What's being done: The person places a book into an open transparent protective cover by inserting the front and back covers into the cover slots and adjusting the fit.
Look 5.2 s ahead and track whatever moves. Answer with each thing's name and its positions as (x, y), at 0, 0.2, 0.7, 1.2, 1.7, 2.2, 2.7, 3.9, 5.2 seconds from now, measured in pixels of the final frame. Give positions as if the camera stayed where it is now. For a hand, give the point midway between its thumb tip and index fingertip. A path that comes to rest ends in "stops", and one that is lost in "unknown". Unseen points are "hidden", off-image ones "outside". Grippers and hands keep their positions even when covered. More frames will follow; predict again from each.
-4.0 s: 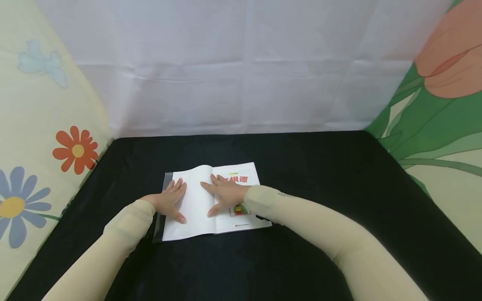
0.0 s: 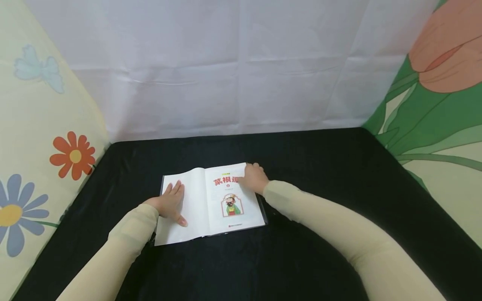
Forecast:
right hand: (251, 176) (250, 175) (249, 174) (251, 173) (252, 172) (252, 176) (252, 169) (236, 157) (219, 158)

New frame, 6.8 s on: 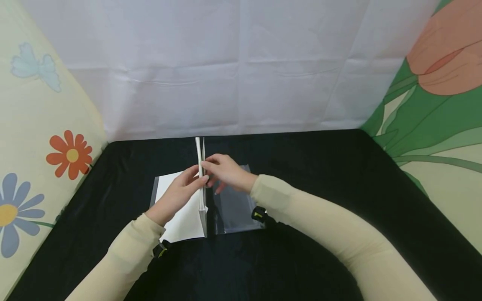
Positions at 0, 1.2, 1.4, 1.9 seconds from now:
right hand: (211, 164) (223, 167) (226, 167) (230, 169)

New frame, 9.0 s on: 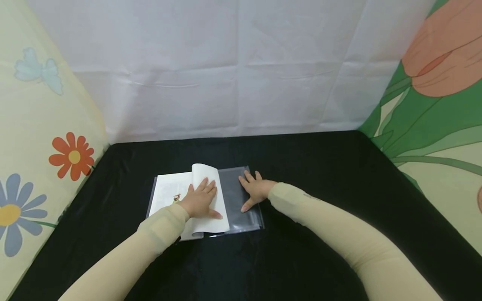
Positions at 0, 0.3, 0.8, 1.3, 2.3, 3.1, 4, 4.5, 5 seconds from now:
transparent plastic book cover: (234, 202) (235, 202) hidden hidden hidden (238, 201) (241, 203) (244, 213) (246, 214)

